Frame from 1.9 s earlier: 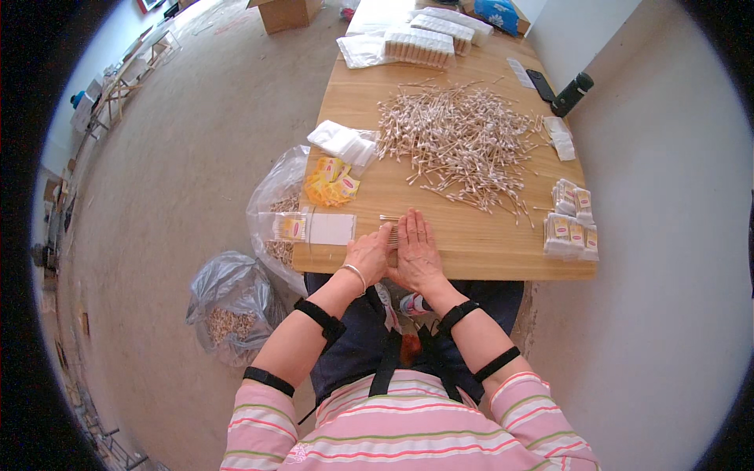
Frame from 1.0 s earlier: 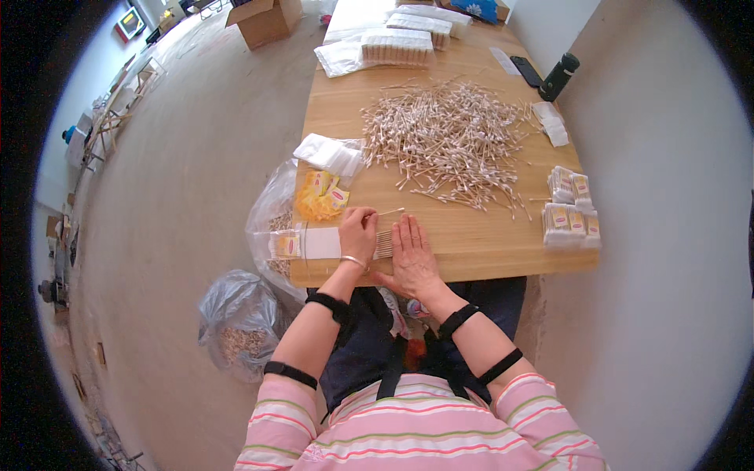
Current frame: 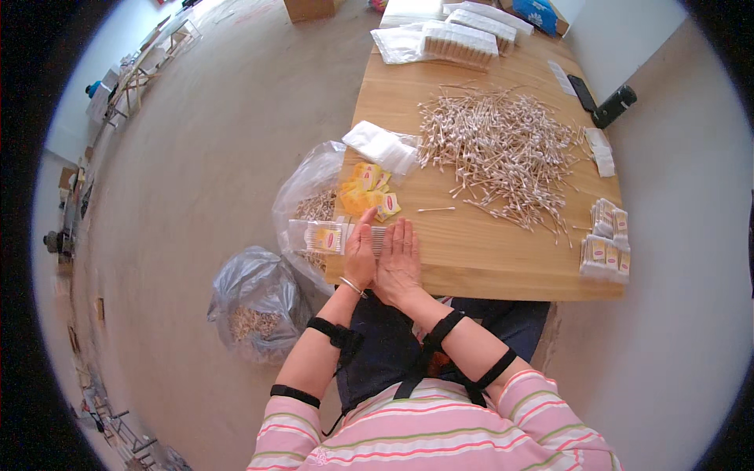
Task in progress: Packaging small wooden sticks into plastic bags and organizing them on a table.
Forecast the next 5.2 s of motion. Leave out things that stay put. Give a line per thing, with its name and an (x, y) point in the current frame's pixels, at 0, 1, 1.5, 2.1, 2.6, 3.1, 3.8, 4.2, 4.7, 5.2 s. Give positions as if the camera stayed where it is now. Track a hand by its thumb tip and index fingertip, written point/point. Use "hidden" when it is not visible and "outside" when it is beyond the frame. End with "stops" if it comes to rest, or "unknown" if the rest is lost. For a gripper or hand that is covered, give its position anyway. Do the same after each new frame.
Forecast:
bunch of cotton swabs: (381, 240) (355, 238) (349, 236) (342, 234) (334, 233) hidden hidden hidden hidden hidden
bunch of cotton swabs: hidden hidden hidden hidden hidden hidden (511, 213) (462, 224) (446, 229) (442, 237)
small clear bag with yellow label: (323, 237) (338, 236) (336, 237) (331, 235) (328, 234) (338, 235) (321, 236) stops
single cotton swab: (436, 210) (436, 210) (436, 210) (436, 210) (436, 210) (440, 228) (446, 252) hidden hidden hidden
left hand: (365, 222)/(373, 210) (323, 226)/(317, 210) (319, 222)/(325, 210) (309, 217)/(321, 209) (312, 220)/(326, 209) (319, 221)/(314, 216) (436, 249)/(436, 245) (437, 250)/(436, 245) (437, 251)/(439, 246) (439, 248)/(434, 218)
right hand: (371, 259)/(393, 226) (344, 263)/(369, 225) unknown

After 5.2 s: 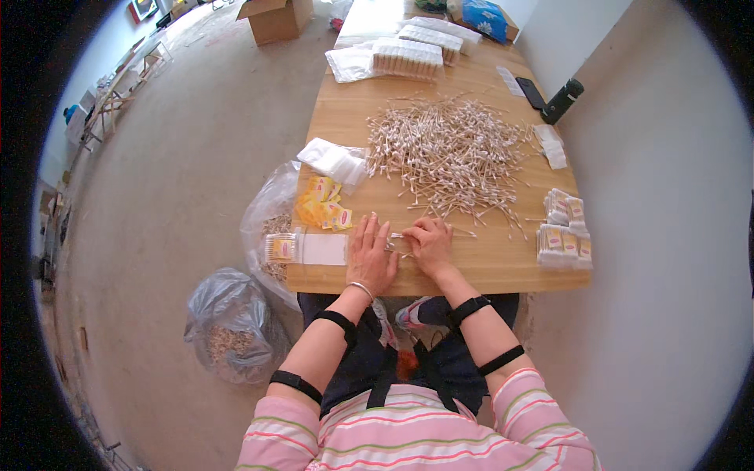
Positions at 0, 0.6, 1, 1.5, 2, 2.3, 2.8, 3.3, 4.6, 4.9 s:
bunch of cotton swabs: (396, 241) (402, 242) (402, 237) (404, 241) (410, 247) (408, 247) (393, 241) (407, 246) (396, 244) (392, 249)
left hand: (393, 252)/(386, 223) (375, 244)/(382, 222) (388, 235)/(386, 229) (399, 255)/(400, 242) (403, 255)/(399, 231) (402, 258)/(401, 238) (392, 249)/(382, 218) (404, 254)/(393, 230) (389, 245)/(387, 221) (374, 233)/(375, 216)
right hand: (405, 239)/(405, 233) (431, 245)/(433, 240) (439, 239)/(441, 235) (415, 240)/(414, 233) (465, 246)/(467, 231) (436, 228)/(436, 224) (400, 235)/(394, 228) (435, 230)/(440, 218) (413, 240)/(416, 217) (384, 270)/(405, 232)

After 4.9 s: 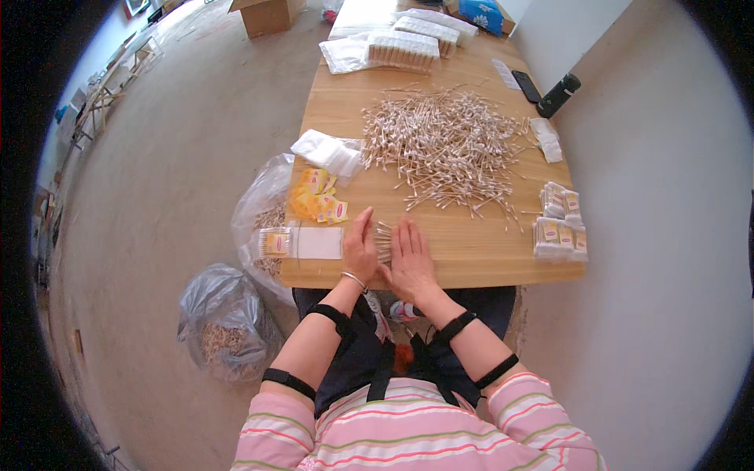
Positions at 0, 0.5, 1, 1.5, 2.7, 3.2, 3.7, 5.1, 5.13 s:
left hand: (368, 227)/(369, 210) (364, 225)/(366, 210) (362, 223)/(361, 207) (364, 223)/(364, 206) (355, 219)/(358, 206) (351, 220)/(355, 205) (357, 218)/(361, 204) (377, 282)/(375, 255) (377, 282)/(375, 255)
right hand: (379, 263)/(399, 225) (379, 259)/(399, 217) (382, 243)/(396, 211) (397, 233)/(406, 209) (424, 208)/(420, 199) (381, 224)/(380, 222) (387, 227)/(388, 208) unknown

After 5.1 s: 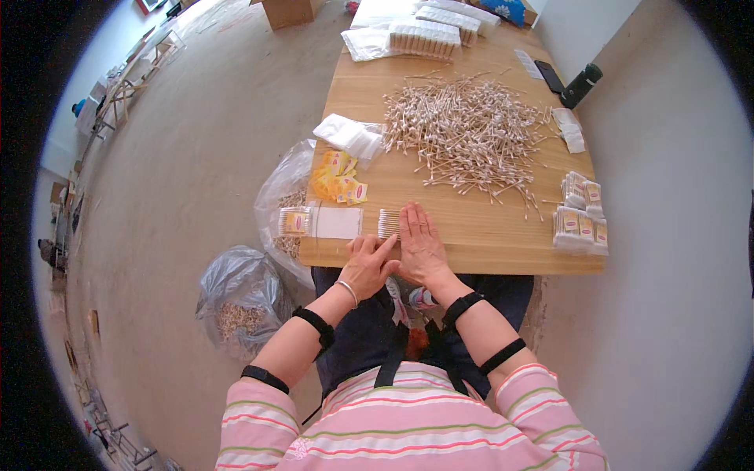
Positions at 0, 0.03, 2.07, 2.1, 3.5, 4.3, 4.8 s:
single cotton swab: hidden hidden hidden hidden (394, 211) (394, 208) (403, 194)
left hand: (395, 264)/(395, 237) (396, 264)/(395, 237) (403, 249)/(393, 219) (403, 248)/(393, 219) (390, 243)/(390, 214) (386, 205)/(384, 203) (371, 211)/(378, 198)

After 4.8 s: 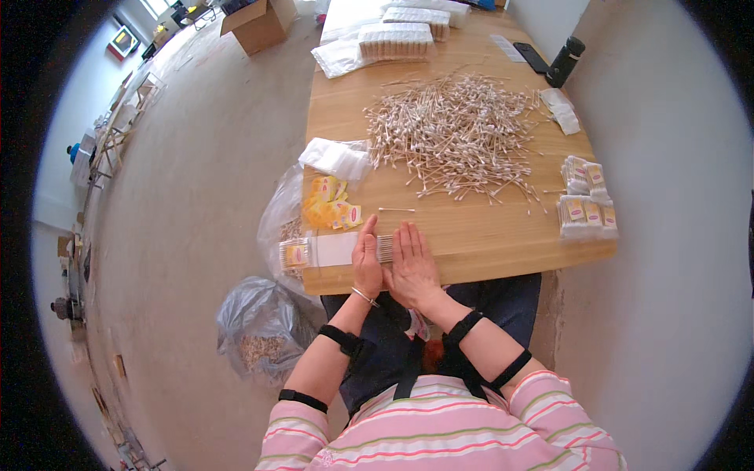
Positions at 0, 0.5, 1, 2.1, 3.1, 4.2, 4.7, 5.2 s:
bunch of cotton swabs: (386, 248) (347, 250) (344, 252) (343, 250) (344, 250) (344, 253) (342, 252) (330, 253)
left hand: (369, 233)/(374, 218) (328, 240)/(337, 227) (326, 261)/(326, 247) (357, 283)/(344, 260) (358, 278)/(342, 252) (346, 267)/(336, 241) (330, 246)/(332, 229) (308, 245)/(308, 229)
right hand: (382, 269)/(398, 230) (345, 273)/(358, 238) (340, 280)/(356, 235) unknown

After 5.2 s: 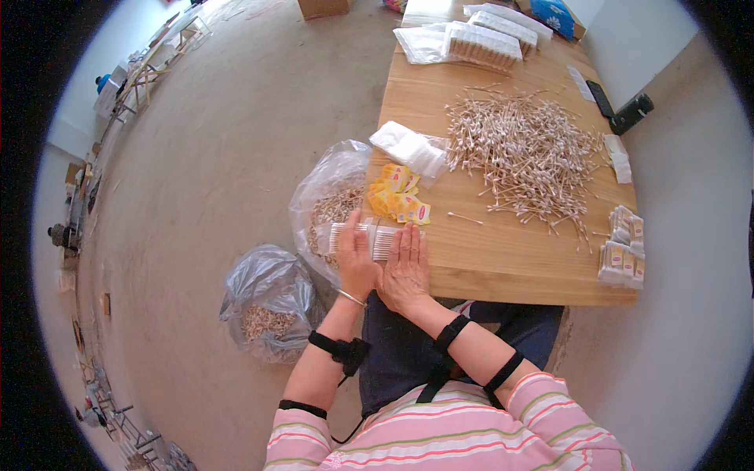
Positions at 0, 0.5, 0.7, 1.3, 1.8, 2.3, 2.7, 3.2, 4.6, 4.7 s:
bunch of cotton swabs: (383, 244) (376, 241) (374, 241) (369, 238) (365, 236) (361, 236) (353, 240) hidden hidden hidden
left hand: (365, 231)/(365, 214) (343, 223)/(345, 214) (340, 225)/(346, 215) (342, 225)/(352, 217) (340, 223)/(350, 215) (334, 218)/(345, 207) (336, 224)/(344, 215) (454, 252)/(457, 241) (454, 246)/(450, 222) (456, 245)/(450, 219)

